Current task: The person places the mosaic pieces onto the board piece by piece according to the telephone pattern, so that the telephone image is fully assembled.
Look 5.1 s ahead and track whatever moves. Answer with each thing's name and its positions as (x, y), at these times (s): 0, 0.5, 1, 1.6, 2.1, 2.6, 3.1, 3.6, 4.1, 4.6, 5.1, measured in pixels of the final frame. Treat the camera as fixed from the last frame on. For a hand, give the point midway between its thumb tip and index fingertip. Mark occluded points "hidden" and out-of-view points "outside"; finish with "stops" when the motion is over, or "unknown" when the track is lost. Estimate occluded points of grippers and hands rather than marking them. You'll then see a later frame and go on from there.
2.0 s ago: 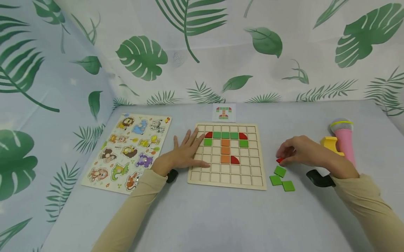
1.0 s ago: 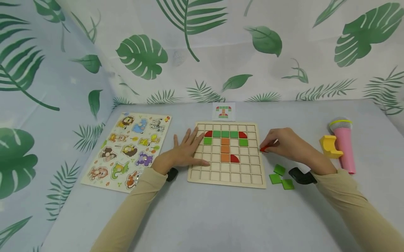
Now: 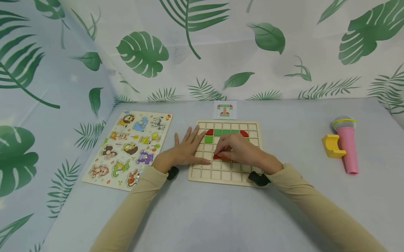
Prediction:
green square mosaic tile: (281, 169) (281, 169) (281, 169) (281, 169) (281, 169) (281, 169) (280, 169) (281, 167) (281, 165) (274, 153) (241, 150)
right hand: (223, 155) (223, 156) (224, 157) (224, 158) (248, 152) (281, 164) (284, 172) (285, 172) (285, 168) (278, 156) (248, 153)

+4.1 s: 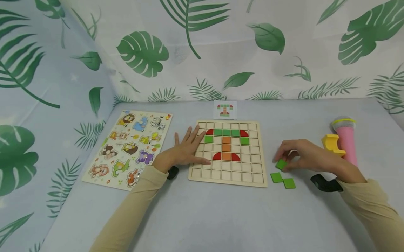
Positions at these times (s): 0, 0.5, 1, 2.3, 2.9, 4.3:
green square mosaic tile: (281, 165) (273, 153) (241, 150) (216, 165) stops
right hand: (285, 168) (278, 156) (248, 153) (222, 163) (221, 164) (224, 166)

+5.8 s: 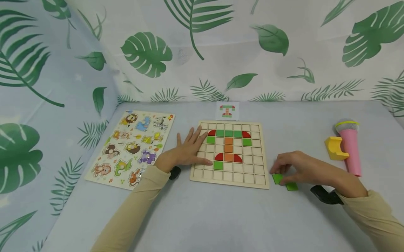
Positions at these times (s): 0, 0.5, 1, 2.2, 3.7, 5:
green square mosaic tile: (278, 178) (279, 179) (277, 172) (228, 165) stops
right hand: (280, 181) (282, 182) (280, 176) (234, 164) (232, 167) (243, 160)

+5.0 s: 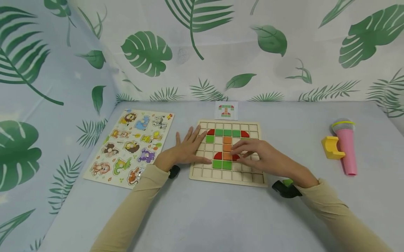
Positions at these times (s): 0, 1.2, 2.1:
right hand: (242, 159) (293, 187) unknown

